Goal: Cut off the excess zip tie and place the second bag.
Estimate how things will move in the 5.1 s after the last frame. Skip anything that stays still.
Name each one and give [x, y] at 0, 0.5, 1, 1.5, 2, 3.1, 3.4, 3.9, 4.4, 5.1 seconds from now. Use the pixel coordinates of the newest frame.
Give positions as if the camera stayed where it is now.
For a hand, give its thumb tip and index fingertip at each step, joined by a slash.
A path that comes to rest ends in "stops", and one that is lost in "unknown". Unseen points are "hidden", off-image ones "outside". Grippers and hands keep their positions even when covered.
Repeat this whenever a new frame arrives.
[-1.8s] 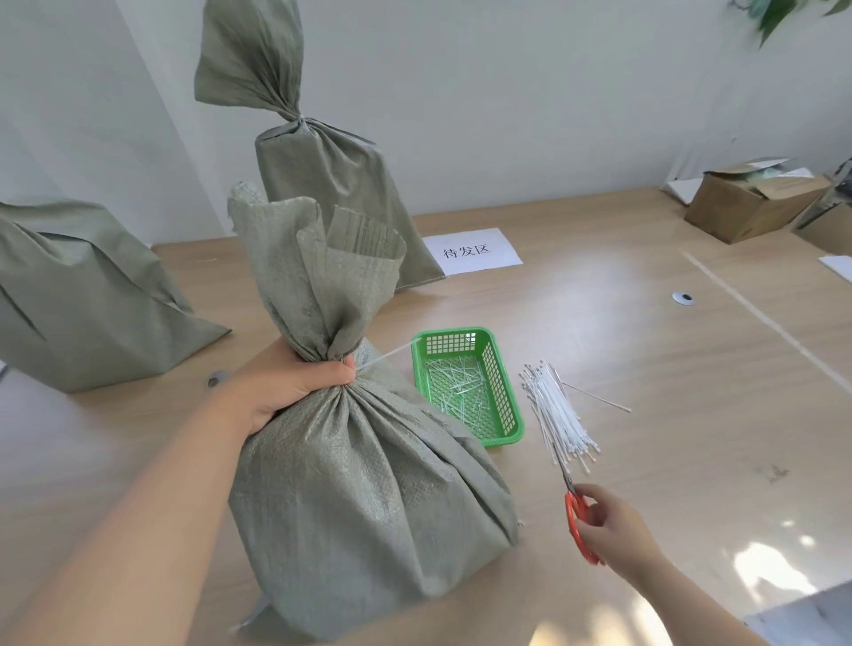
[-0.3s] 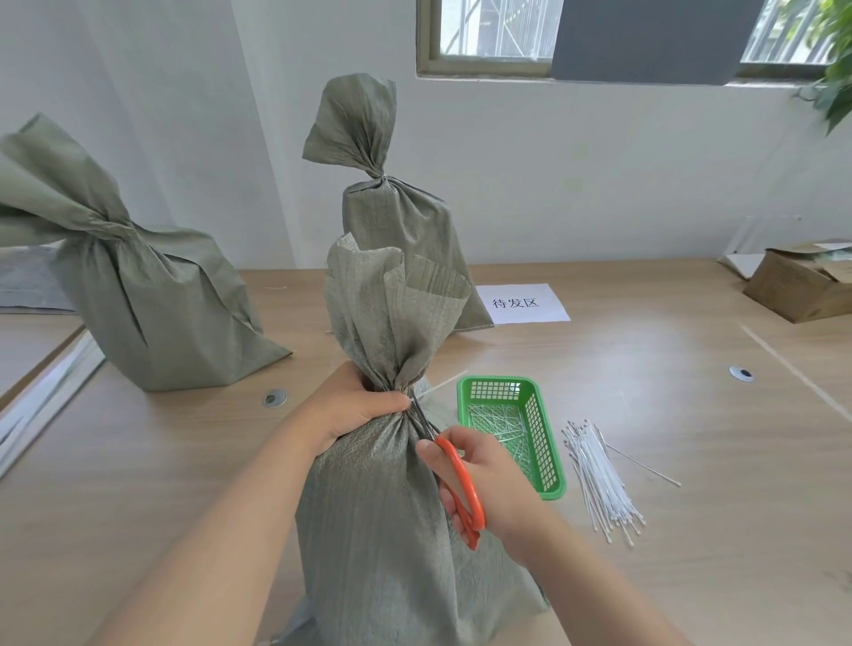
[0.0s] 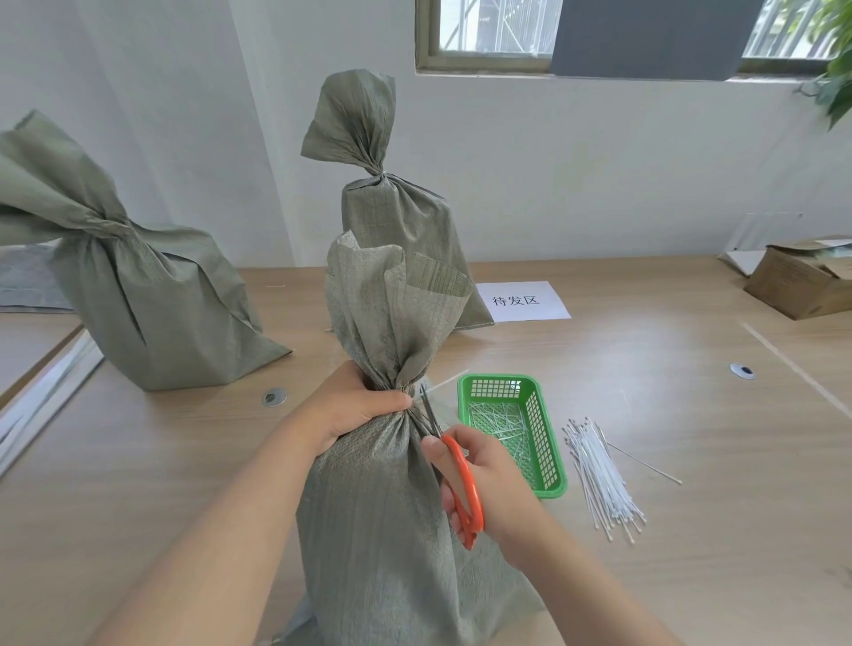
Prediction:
gray-green woven bag: [393, 473] [393, 472] [393, 472] [401, 476] [408, 479] [412, 480] [414, 477] [425, 478] [408, 484] [466, 458]
orange-handled scissors: [450, 457] [445, 459] [444, 461] [488, 468] [559, 537] [566, 617] [570, 608] stops
left hand: [408, 401]/[413, 381] [409, 400]/[414, 381] [410, 401]/[414, 380] [410, 400]/[414, 375] [411, 399]/[415, 375] [409, 406]/[407, 383] [403, 403]/[387, 376] [348, 519]/[316, 480] [381, 585]/[349, 531] [456, 572]/[388, 513]
right hand: [422, 438]/[435, 462] [420, 441]/[429, 459] [420, 445]/[435, 466] [462, 440]/[473, 452] [570, 549]/[559, 523] [574, 566]/[567, 542] [493, 452]/[491, 429] [473, 516]/[465, 437] [467, 578]/[467, 463] [527, 531]/[509, 433]

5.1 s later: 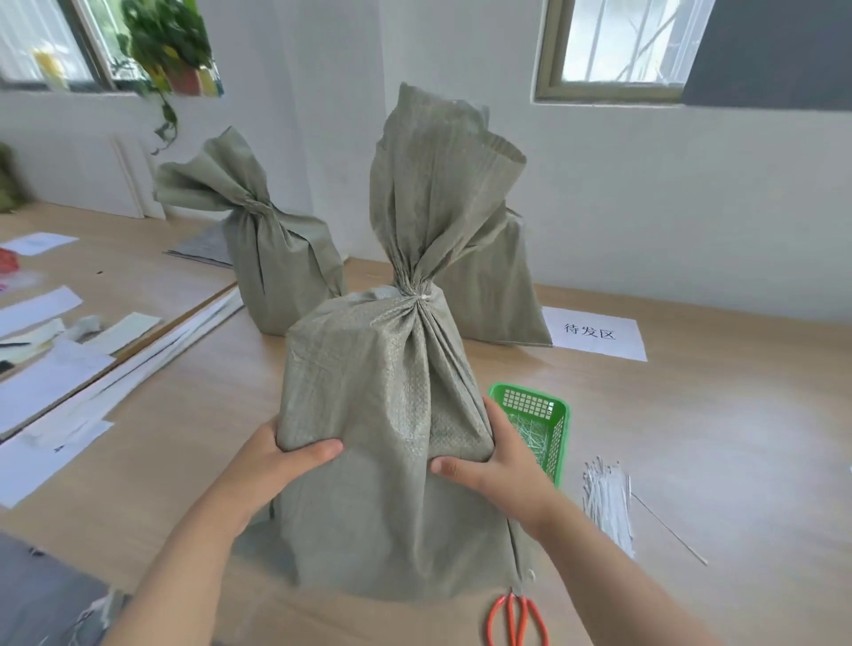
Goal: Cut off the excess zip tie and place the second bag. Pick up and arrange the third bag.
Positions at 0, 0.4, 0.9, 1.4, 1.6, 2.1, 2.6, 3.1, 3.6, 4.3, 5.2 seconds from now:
gray-green woven bag: [397, 393] [539, 345] [703, 280] [710, 264] [689, 262] [651, 276] [641, 289] stops
left hand: [347, 454]/[340, 422] [534, 388]/[504, 359] [664, 294]/[658, 274] [674, 297]/[667, 263] [662, 296]/[652, 262] [628, 309]/[622, 283] [623, 318]/[609, 296] [623, 305]/[608, 281] [622, 294]/[592, 261] [610, 314]/[604, 271] [369, 342]/[369, 286]
right hand: [433, 468]/[454, 396] [627, 424]/[633, 356] [789, 321]/[802, 271] [774, 283]/[781, 251] [738, 283]/[746, 254] [689, 295]/[692, 269] [675, 305]/[680, 278] [680, 308]/[693, 274] [689, 308]/[715, 269] [672, 319]/[686, 274] [394, 343]/[423, 279]

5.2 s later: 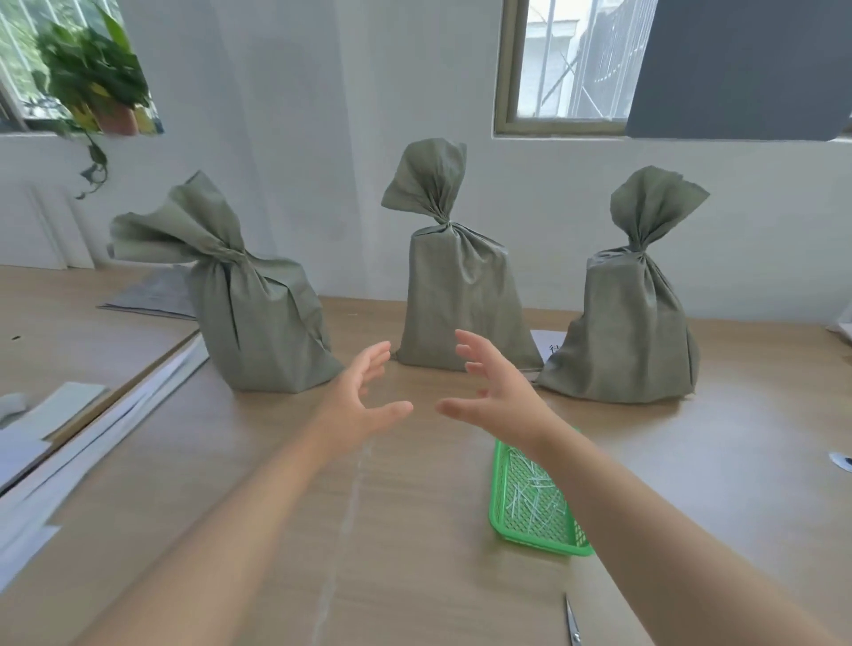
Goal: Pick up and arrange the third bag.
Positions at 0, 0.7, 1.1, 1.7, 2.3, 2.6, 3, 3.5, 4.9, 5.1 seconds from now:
gray-green woven bag: [250, 304] [250, 304] [250, 304] [256, 304] [266, 317] [294, 340] [381, 386] [448, 449] [477, 497] [474, 486]
left hand: [414, 409]/[393, 342] [243, 334]/[232, 299] [216, 296]/[198, 273] [217, 257]/[208, 241] [205, 239]/[203, 233] [235, 252]/[237, 243] [327, 298]/[324, 285] [414, 360]/[421, 351] [506, 427]/[502, 410] [517, 412]/[502, 398]
right hand: [436, 405]/[455, 331] [268, 321]/[297, 274] [239, 288]/[268, 248] [234, 267]/[240, 257] [245, 243]/[250, 246] [276, 260]/[284, 268] [370, 303]/[387, 317] [456, 371]/[471, 383] [546, 447]/[540, 435] [593, 455]/[584, 434]

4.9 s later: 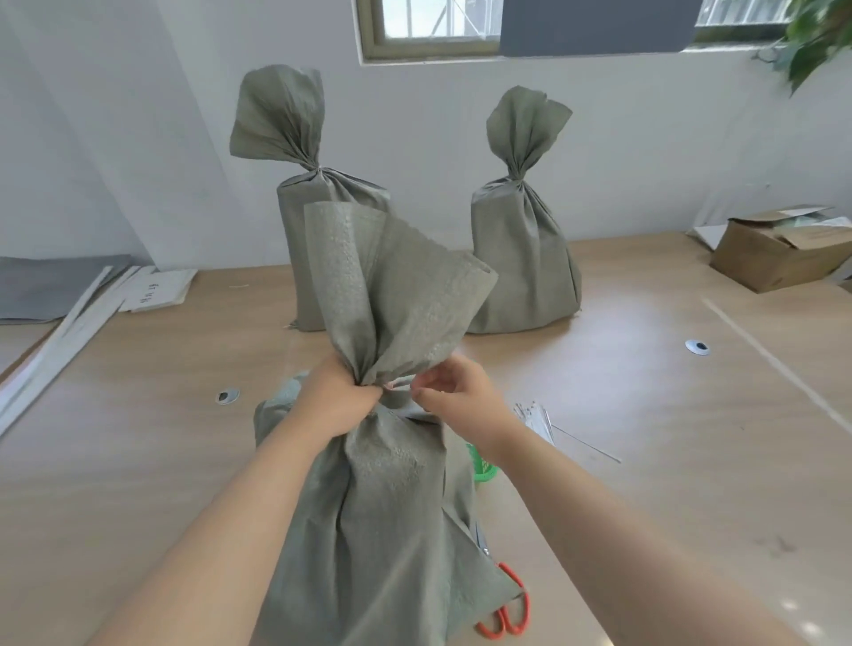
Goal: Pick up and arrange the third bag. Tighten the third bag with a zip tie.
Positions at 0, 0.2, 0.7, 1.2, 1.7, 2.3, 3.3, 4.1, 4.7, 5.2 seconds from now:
gray-green woven bag: [383, 453] [385, 439] [386, 426] [384, 420] [387, 422] [391, 431] [357, 460] [352, 497] [338, 478] [335, 470]
white zip tie: [586, 444] [586, 444] [581, 440] [576, 436] [576, 437] [535, 357] [315, 355] [310, 396] [305, 429] [328, 425]
left hand: [382, 385]/[379, 367] [394, 366]/[381, 354] [394, 355]/[373, 352] [398, 348]/[380, 333] [402, 350]/[380, 333] [395, 357]/[388, 346] [362, 391]/[370, 393] [369, 423]/[356, 401] [355, 421]/[361, 383] [369, 384]/[368, 387]
right hand: [423, 397]/[417, 386] [475, 394]/[465, 375] [571, 423]/[573, 408] [609, 454]/[600, 448] [607, 465]/[598, 464] [559, 383]/[553, 386] [382, 389]/[419, 404] [386, 416]/[384, 425] [362, 420]/[354, 415] [305, 444]/[342, 436]

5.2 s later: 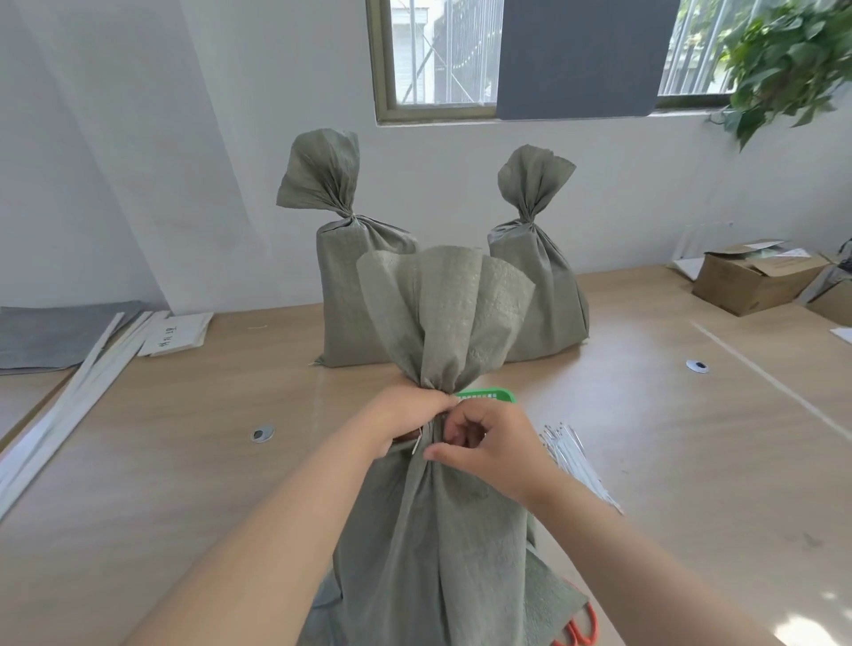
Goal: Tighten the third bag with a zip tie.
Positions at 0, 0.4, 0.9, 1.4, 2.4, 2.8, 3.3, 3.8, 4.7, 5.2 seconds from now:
gray-green woven bag: [439, 480] [431, 479] [427, 480] [426, 489] [424, 497] [425, 501] [427, 508] [429, 508] stops
white zip tie: [419, 441] [427, 434] [438, 425] [444, 427] [443, 427] [441, 433] stops
left hand: [459, 400]/[453, 404] [448, 410]/[458, 403] [447, 396]/[442, 416] [458, 422]/[454, 416] [446, 414]/[450, 407] [450, 424]/[456, 422] [451, 438]/[452, 434] stops
right hand: [421, 453]/[454, 444] [430, 422]/[451, 437] [449, 411]/[470, 435] [460, 428]/[456, 427] [459, 430]/[455, 420] [446, 433]/[453, 428] [451, 439]/[456, 435] [451, 441]/[455, 437] [450, 442]/[449, 437] [448, 440]/[445, 436]

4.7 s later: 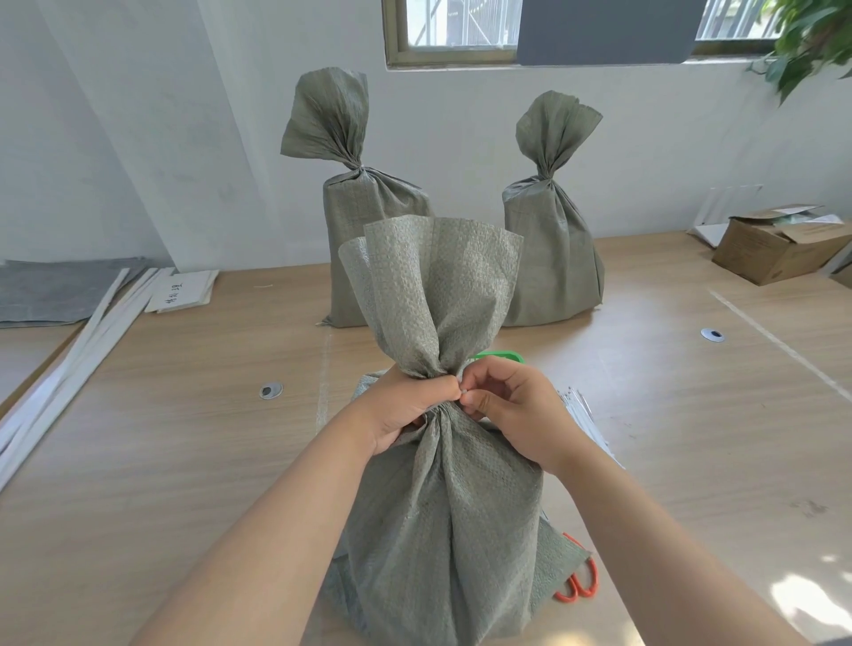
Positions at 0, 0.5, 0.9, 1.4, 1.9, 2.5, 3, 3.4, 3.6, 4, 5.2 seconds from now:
gray-green woven bag: [442, 459] [440, 456] [441, 461] [445, 470] [448, 474] [446, 470] [444, 465] [442, 466] [439, 466] [434, 470] [442, 477]
white zip tie: [459, 393] [457, 392] [467, 393] [474, 395] [478, 401] [476, 399] [479, 400] [474, 396] [463, 398] [463, 403] [467, 410]
left hand: [460, 397]/[467, 392] [462, 396]/[469, 393] [466, 396]/[471, 394] [476, 415]/[483, 407] [483, 408]/[475, 395] [477, 407]/[476, 389] [468, 409]/[464, 391] [470, 407]/[471, 388] [468, 414]/[468, 387] [462, 414]/[457, 393] [465, 421]/[458, 399]
right hand: [463, 399]/[464, 394] [462, 397]/[459, 393] [469, 394]/[467, 402] [475, 393]/[477, 415] [482, 396]/[487, 425] [481, 398]/[478, 405] [498, 403]/[490, 408] [478, 397]/[465, 395] [474, 399]/[474, 416] [478, 401]/[506, 416] [484, 413]/[510, 425]

